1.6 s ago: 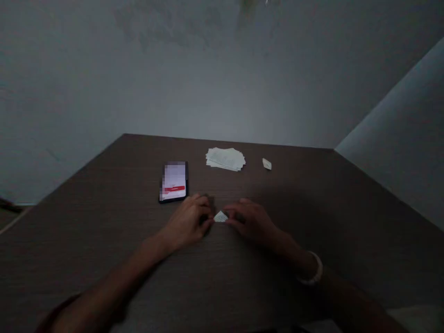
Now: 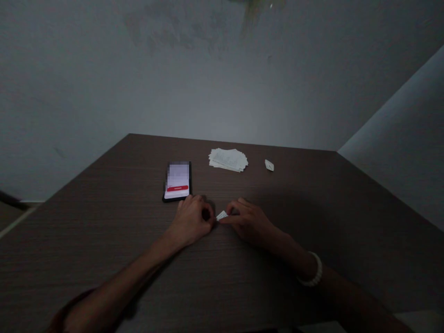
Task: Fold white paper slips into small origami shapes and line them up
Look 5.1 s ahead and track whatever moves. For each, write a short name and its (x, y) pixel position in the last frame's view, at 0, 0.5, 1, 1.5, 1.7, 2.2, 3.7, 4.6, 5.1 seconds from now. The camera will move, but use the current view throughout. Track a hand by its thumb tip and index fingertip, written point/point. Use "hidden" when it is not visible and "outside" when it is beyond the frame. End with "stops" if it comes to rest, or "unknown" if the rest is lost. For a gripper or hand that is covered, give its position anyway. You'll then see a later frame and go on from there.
left hand: (212, 217)/(212, 219) (214, 216)/(211, 218) (210, 214)/(207, 214) (215, 214)/(207, 216) (212, 212)/(207, 215) (209, 212)/(206, 213) (214, 215)/(218, 213) (220, 216)/(223, 216) (218, 215)/(223, 215)
right hand: (232, 220)/(220, 224) (237, 224)/(225, 223) (243, 225)/(239, 227) (233, 226)/(225, 224) (231, 225)/(228, 225) (226, 225)/(225, 225) (227, 220)/(224, 214) (229, 214)/(227, 218) (230, 211)/(229, 214)

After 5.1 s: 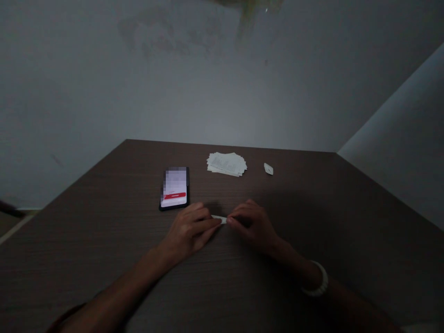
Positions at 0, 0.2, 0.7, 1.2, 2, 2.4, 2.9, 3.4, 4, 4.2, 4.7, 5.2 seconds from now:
left hand: (217, 225)/(222, 224) (220, 229)/(224, 224) (215, 215)/(217, 217) (218, 218)/(218, 218) (219, 221)/(219, 222) (219, 221)/(221, 221) (219, 222)/(221, 221) (220, 223)/(222, 219) (219, 222)/(222, 219) (219, 221)/(223, 219) (217, 221)/(225, 219) (217, 225)/(227, 219)
right hand: (229, 220)/(229, 223) (231, 218)/(231, 222) (231, 220)/(229, 220) (231, 221)/(230, 224) (230, 227)/(227, 223) (230, 227)/(227, 222) (229, 227)/(226, 221) (227, 229)/(223, 215) (227, 228)/(222, 217) (227, 227)/(222, 216) (230, 224)/(222, 210) (227, 225)/(223, 224)

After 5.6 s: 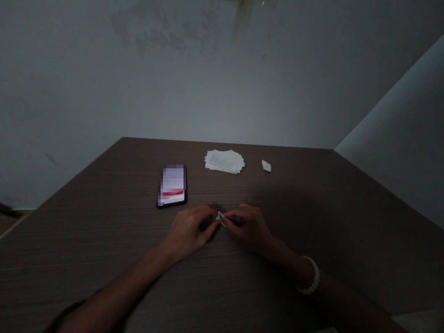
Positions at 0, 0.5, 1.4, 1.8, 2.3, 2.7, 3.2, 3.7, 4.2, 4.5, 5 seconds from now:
left hand: (217, 222)/(218, 220) (218, 222)/(216, 221) (215, 223)/(220, 222) (215, 227)/(223, 226) (216, 229)/(224, 231) (216, 234)/(224, 234) (218, 228)/(217, 225) (221, 223)/(223, 224) (219, 218)/(220, 220) (220, 220)/(223, 223) (217, 216)/(218, 222)
right hand: (225, 220)/(223, 221) (226, 220)/(224, 222) (225, 223)/(223, 223) (229, 226)/(226, 226) (231, 227)/(225, 225) (228, 228)/(227, 225) (226, 229)/(227, 224) (224, 226)/(224, 223) (224, 224)/(223, 222) stops

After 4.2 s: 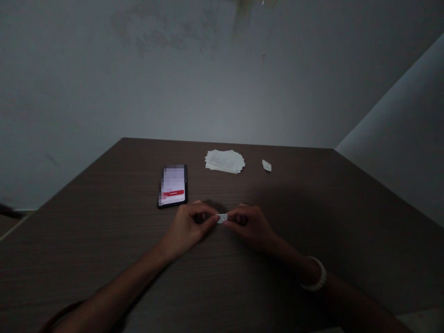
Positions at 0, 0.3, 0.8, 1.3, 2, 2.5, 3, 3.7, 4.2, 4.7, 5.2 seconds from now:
right hand: (225, 224)/(224, 222) (227, 224)/(224, 224) (226, 221)/(227, 225) (227, 221)/(226, 222) (232, 215)/(231, 217) (228, 221)/(224, 219) (228, 223)/(224, 223) (234, 218)/(228, 222) (235, 219)/(227, 222) (235, 218)/(228, 221) (229, 223)/(227, 219)

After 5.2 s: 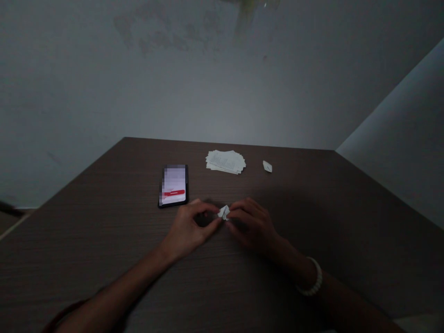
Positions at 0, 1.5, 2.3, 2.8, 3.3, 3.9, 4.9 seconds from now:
folded white paper slip: (224, 213) (221, 219) stops
left hand: (220, 220)/(221, 215) (214, 226)/(224, 217) (215, 223)/(223, 221) (217, 226)/(222, 224) (218, 225)/(219, 225) (219, 223)/(222, 226) (220, 224)/(223, 227)

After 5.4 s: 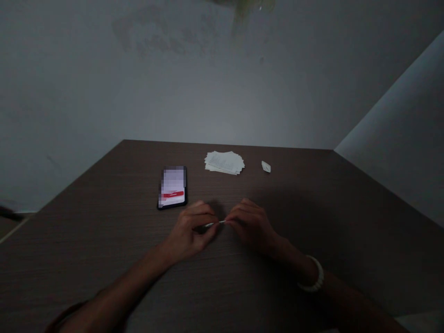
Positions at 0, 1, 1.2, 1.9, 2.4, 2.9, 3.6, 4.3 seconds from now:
left hand: (219, 223)/(221, 229) (216, 224)/(221, 220) (217, 223)/(219, 223) (211, 230)/(209, 235) (214, 231)/(209, 236) (215, 230)/(213, 233) (219, 235)/(222, 240) (218, 234)/(218, 238)
right hand: (227, 219)/(228, 224) (231, 217)/(231, 220) (231, 219)/(226, 218) (229, 221)/(221, 221) (229, 220)/(220, 222) (234, 223)/(222, 218) (236, 215)/(230, 218) (247, 226)/(238, 224)

